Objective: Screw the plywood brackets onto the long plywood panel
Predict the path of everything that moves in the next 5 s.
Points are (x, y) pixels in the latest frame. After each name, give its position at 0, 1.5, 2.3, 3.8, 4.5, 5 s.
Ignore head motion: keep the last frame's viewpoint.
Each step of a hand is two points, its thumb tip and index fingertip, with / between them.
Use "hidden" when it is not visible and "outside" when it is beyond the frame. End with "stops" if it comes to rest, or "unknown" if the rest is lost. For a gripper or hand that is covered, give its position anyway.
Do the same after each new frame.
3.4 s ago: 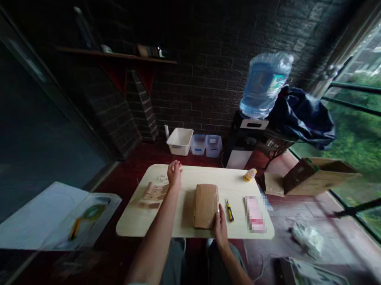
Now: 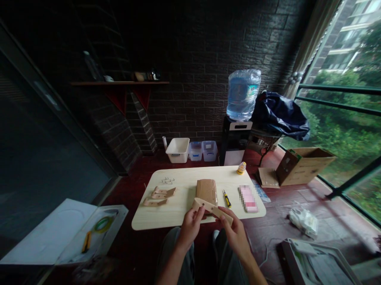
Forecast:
tape-covered brown panel: (206, 192) (206, 192) (206, 192) (206, 194) (203, 202) (199, 210)
curved plywood bracket: (213, 210) (221, 220) (203, 203) (219, 201) (228, 222) (247, 219)
left hand: (205, 208)/(207, 209) (212, 224)/(213, 218) (196, 212)/(197, 209) (203, 191)/(200, 194) (198, 202)/(196, 195) (188, 203)/(188, 195)

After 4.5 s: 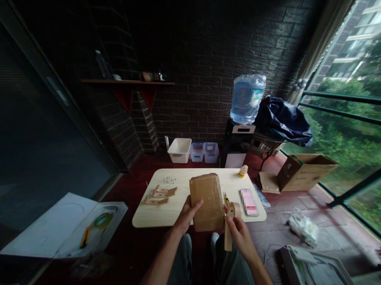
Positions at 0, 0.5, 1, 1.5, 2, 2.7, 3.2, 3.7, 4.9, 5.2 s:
tape-covered brown panel: (207, 202) (203, 207) (205, 205) (205, 210) stops
curved plywood bracket: (230, 222) (250, 220) (229, 219) (220, 202) (222, 188) (207, 184) (208, 186) stops
left hand: (201, 201)/(199, 195) (192, 202)/(192, 194) (198, 206)/(193, 195) (199, 199)/(193, 197) (201, 196)/(197, 197) (200, 187)/(196, 180) (201, 187)/(201, 183) (201, 188)/(200, 184) (199, 190)/(196, 181) (201, 191)/(200, 184)
right hand: (229, 220)/(223, 212) (243, 221)/(237, 217) (239, 220)/(236, 212) (230, 208)/(231, 207) (227, 193)/(227, 194) (218, 185)/(217, 185) (219, 183)/(215, 186) (218, 184)/(215, 186) (214, 187)/(215, 185) (214, 188)/(214, 188)

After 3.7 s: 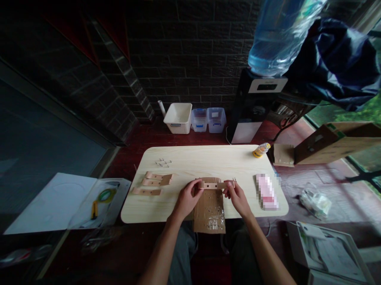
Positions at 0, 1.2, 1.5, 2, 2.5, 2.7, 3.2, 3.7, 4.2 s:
right hand: (229, 184)/(224, 183) (223, 188)/(224, 181) (224, 188)/(222, 186) (223, 183)/(222, 181) (223, 181)/(223, 179) (223, 181)/(223, 179) (222, 184)/(222, 179) (221, 186)/(223, 180) (222, 191)/(224, 189)

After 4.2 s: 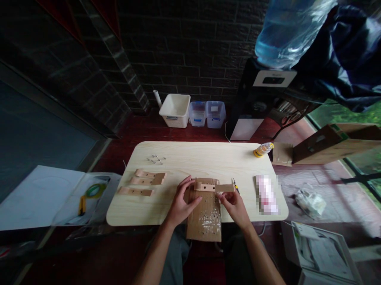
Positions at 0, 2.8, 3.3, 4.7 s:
left hand: (199, 197)/(195, 182) (157, 160)/(160, 158) (168, 154)/(171, 153) (218, 204)/(221, 202)

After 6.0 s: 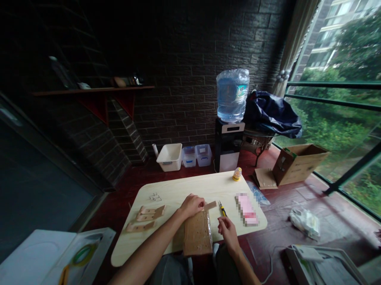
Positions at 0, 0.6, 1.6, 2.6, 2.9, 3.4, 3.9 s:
curved plywood bracket: (209, 206) (208, 205) (203, 208) (199, 215) (200, 217) (200, 213) (200, 212)
left hand: (203, 208)/(204, 207) (204, 208)/(204, 208) (199, 210)/(203, 204) (190, 209)/(190, 205) (190, 209)/(190, 205) (190, 205)/(190, 201) (190, 205)/(190, 201)
right hand: (220, 219)/(218, 221) (212, 202)/(213, 199) (203, 210)/(199, 209) (202, 205)/(199, 203) (204, 204)/(202, 201) (203, 199)/(202, 196) (203, 199)/(201, 196)

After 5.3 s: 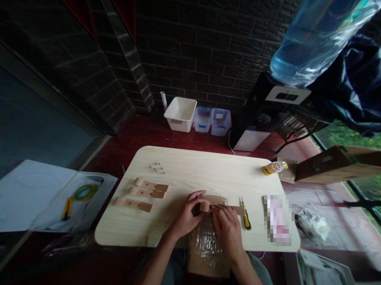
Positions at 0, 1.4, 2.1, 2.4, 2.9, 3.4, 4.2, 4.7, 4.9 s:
curved plywood bracket: (217, 208) (213, 211) (223, 214) (224, 216) (226, 219) (226, 218) (227, 223) (221, 230) (221, 230)
yellow and black screwdriver: (245, 216) (245, 216) (245, 216) (245, 216) (245, 216) (252, 213) (264, 207) (234, 216) (232, 218)
left hand: (207, 212)/(209, 204) (207, 215)/(208, 207) (209, 218)/(212, 210) (213, 218)/(213, 213) (218, 220)/(215, 216) (218, 221)/(215, 215) (218, 226)/(214, 217) (220, 235)/(214, 224) (219, 236)/(214, 221)
right hand: (215, 215)/(209, 209) (223, 220)/(220, 210) (232, 217)/(236, 214) (234, 220)/(238, 217) (237, 222)/(242, 220) unknown

